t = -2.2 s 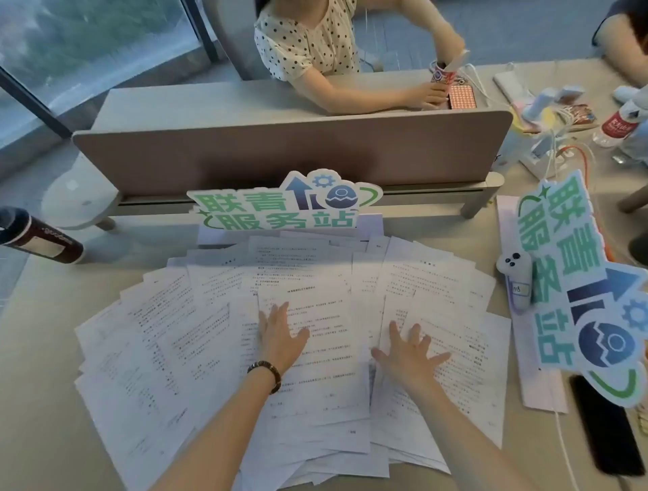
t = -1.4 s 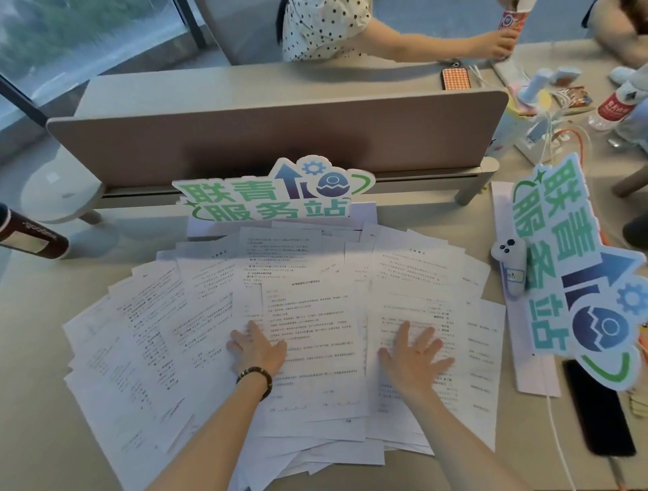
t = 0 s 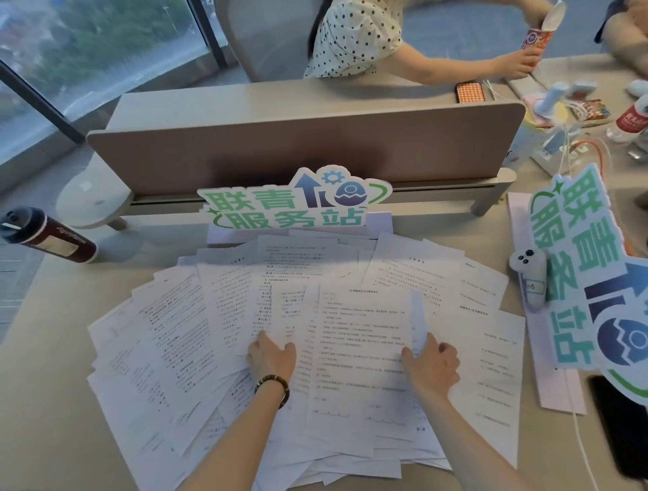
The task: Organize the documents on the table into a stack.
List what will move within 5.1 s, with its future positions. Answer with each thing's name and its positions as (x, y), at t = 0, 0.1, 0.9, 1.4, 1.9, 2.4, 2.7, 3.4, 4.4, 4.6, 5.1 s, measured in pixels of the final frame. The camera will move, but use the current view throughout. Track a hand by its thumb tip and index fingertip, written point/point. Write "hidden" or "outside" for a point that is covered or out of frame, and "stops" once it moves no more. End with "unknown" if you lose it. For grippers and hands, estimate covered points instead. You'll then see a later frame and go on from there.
stack of printed documents: (362, 359) (363, 361) (372, 350) (377, 344) (372, 345) (368, 350) (365, 345) (361, 351) (358, 338) (358, 340) (367, 339)
left hand: (289, 344)/(262, 333) (290, 346)/(266, 335) (331, 352)/(328, 333) (312, 368)/(311, 337) (319, 371)/(314, 340) (325, 361)/(309, 335) (307, 342)/(290, 321) (325, 340)/(314, 317) (315, 342)/(314, 335) (312, 342)/(307, 331) (284, 335)/(262, 321)
right hand: (405, 348)/(428, 338) (405, 350)/(433, 336) (412, 352)/(414, 344) (415, 346)/(415, 345) (411, 348)/(415, 353) (401, 340)/(404, 348) (397, 332)/(399, 339) (384, 329)/(385, 317) (388, 336)/(389, 322) (389, 341)/(390, 325) (399, 347)/(402, 325)

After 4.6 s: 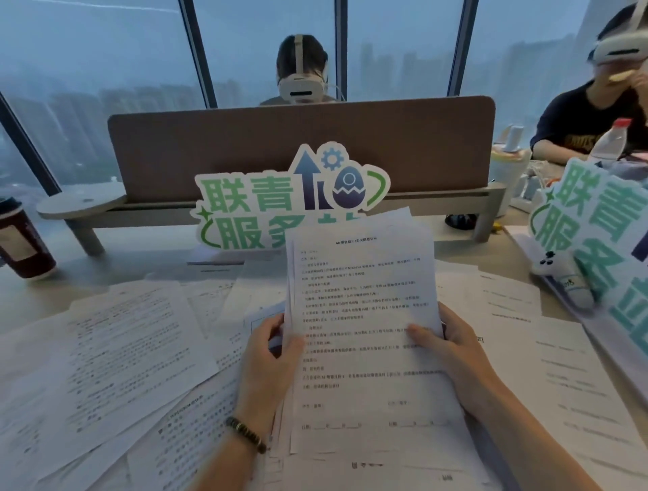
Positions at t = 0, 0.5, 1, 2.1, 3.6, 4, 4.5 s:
stack of printed documents: (367, 326) (378, 315) (371, 331) (364, 340) (356, 258) (326, 284) (322, 314)
left hand: (302, 330)/(295, 316) (263, 314)/(234, 307) (266, 319)/(265, 315) (295, 329)/(303, 334) (297, 291)/(302, 266) (260, 300)/(269, 280) (261, 302)/(274, 286)
right hand: (409, 324)/(407, 305) (425, 313)/(424, 290) (417, 320)/(413, 301) (396, 326)/(406, 294) (430, 258)/(442, 233) (388, 264)/(413, 233) (382, 286)/(399, 261)

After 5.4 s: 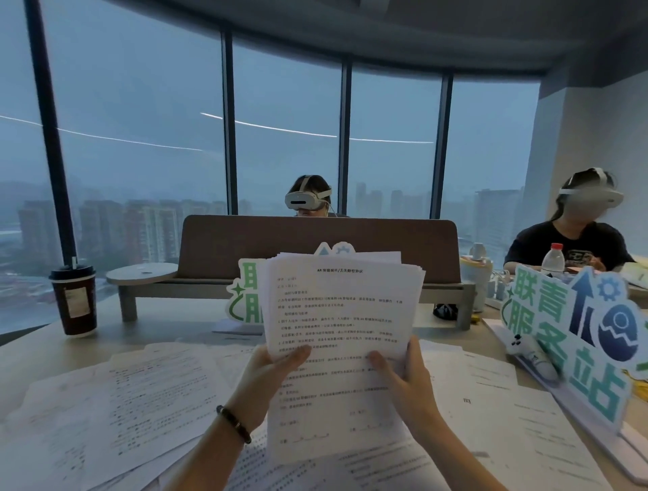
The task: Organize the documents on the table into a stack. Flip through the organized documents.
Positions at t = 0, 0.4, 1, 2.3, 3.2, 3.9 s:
stack of printed documents: (339, 354) (353, 327) (334, 338) (325, 385) stops
small bunch of printed sheets: hidden hidden hidden (394, 383) (395, 380) (395, 358)
left hand: (308, 351)/(311, 345) (315, 336)/(317, 325) (310, 358)/(314, 353) (296, 383)/(300, 394) (296, 382)/(299, 395) (295, 379)/(299, 390)
right hand: (373, 350)/(387, 336) (387, 337)/(399, 323) (369, 360)/(382, 350) (385, 395)/(401, 384) (390, 399)/(406, 376) (417, 372)/(419, 377)

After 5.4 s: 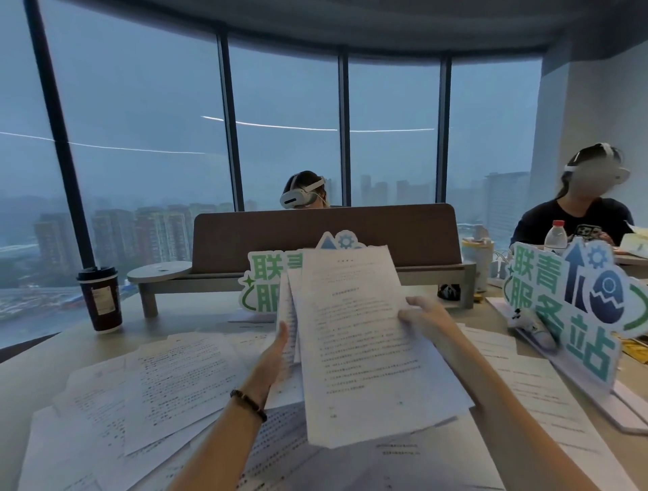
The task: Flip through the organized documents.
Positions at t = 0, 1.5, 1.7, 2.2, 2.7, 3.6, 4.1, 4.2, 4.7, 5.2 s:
stack of printed documents: (324, 329) (346, 316) (347, 317) (339, 319) (334, 376) (335, 375) (326, 372) (328, 373) stops
loose bunch of printed sheets: hidden hidden hidden hidden (408, 374) (406, 374) (415, 374) (415, 372) (420, 371) (419, 365)
left hand: (290, 322)/(308, 328) (315, 307)/(319, 300) (316, 310)/(319, 301) (312, 317)/(318, 315) (311, 368)/(309, 369) (310, 366)/(309, 368) (299, 361)/(299, 361) (303, 364)/(301, 364) (307, 368)/(306, 368) (308, 368)/(306, 369)
right hand: (398, 312)/(401, 302) (384, 283)/(391, 273) (381, 269)/(404, 238) (380, 316)/(377, 299) (406, 367)/(413, 358) (393, 372)/(403, 352) (453, 369)/(457, 362) (455, 371)/(458, 363) (456, 371)/(461, 362) (423, 354)/(431, 350)

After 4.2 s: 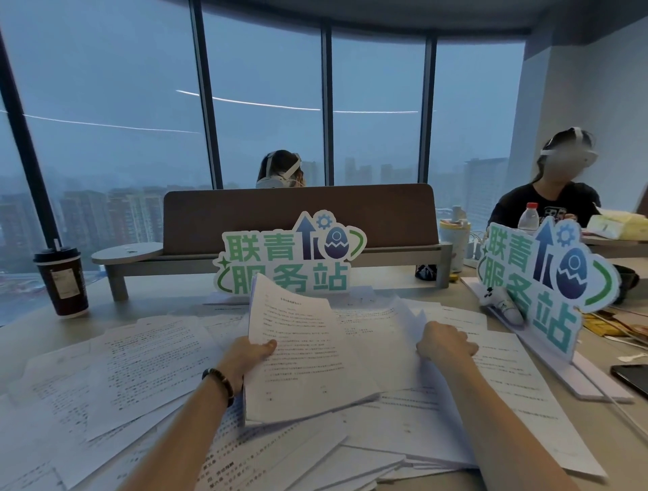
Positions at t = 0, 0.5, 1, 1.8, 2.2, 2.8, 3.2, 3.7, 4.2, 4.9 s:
stack of printed documents: (304, 352) (306, 357) (305, 357) (273, 344) (286, 342) (323, 350) (317, 270) (316, 282) (310, 298) (309, 298)
loose bunch of printed sheets: (390, 349) (395, 348) (394, 342) (354, 297) (355, 340) hidden hidden hidden hidden hidden
left hand: (277, 344)/(277, 344) (281, 347)/(282, 348) (282, 348)/(282, 348) (275, 342)/(275, 341) (279, 317)/(289, 331) (286, 333)/(292, 328) (278, 275)/(281, 264) (284, 286)/(287, 277) (283, 301)/(287, 290) (284, 311)/(286, 302)
right hand: (428, 347)/(431, 339) (429, 347)/(434, 338) (397, 331)/(406, 327) (379, 244)/(379, 243) (385, 319)/(392, 308) (356, 329)/(358, 317) (361, 268)/(369, 247) (349, 269)/(367, 234) (343, 229)/(368, 176) (347, 305)/(348, 295)

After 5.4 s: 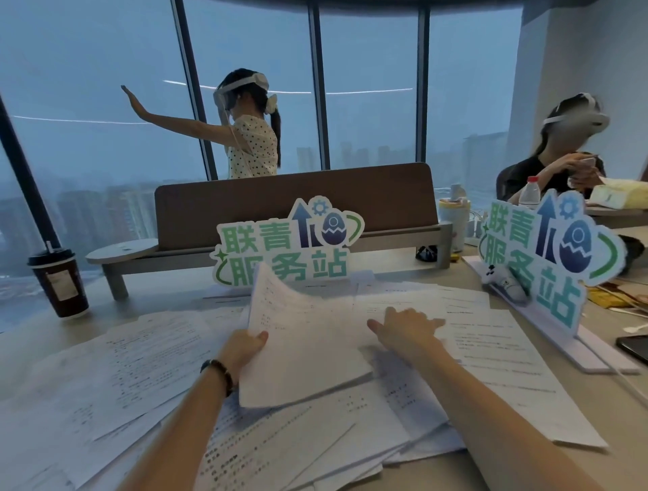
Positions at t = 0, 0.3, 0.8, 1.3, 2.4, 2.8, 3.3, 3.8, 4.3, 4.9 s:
stack of printed documents: (297, 344) (299, 344) (301, 345) (294, 336) (302, 343) (306, 337) (307, 349) (286, 348) (285, 333) (282, 342)
sheaf of printed sheets: (380, 339) (381, 345) (382, 347) (381, 347) (386, 332) (392, 317) (400, 307) (343, 296) (348, 318) (353, 310)
left hand: (268, 332)/(269, 340) (268, 336)/(268, 345) (267, 337)/(265, 345) (263, 332)/(265, 339) (273, 336)/(276, 341) (274, 332)/(281, 333) (282, 338)/(288, 341) (279, 327)/(288, 332) (275, 314)/(285, 315) (275, 320)/(281, 317)
right hand: (371, 318)/(391, 318) (366, 335)/(383, 323) (367, 342)/(376, 317) (368, 325)/(381, 309) (384, 327)/(398, 320) (391, 321)/(407, 315) (389, 286)/(405, 285) (363, 261)/(370, 250) (372, 308)/(380, 301) (386, 312)/(390, 309)

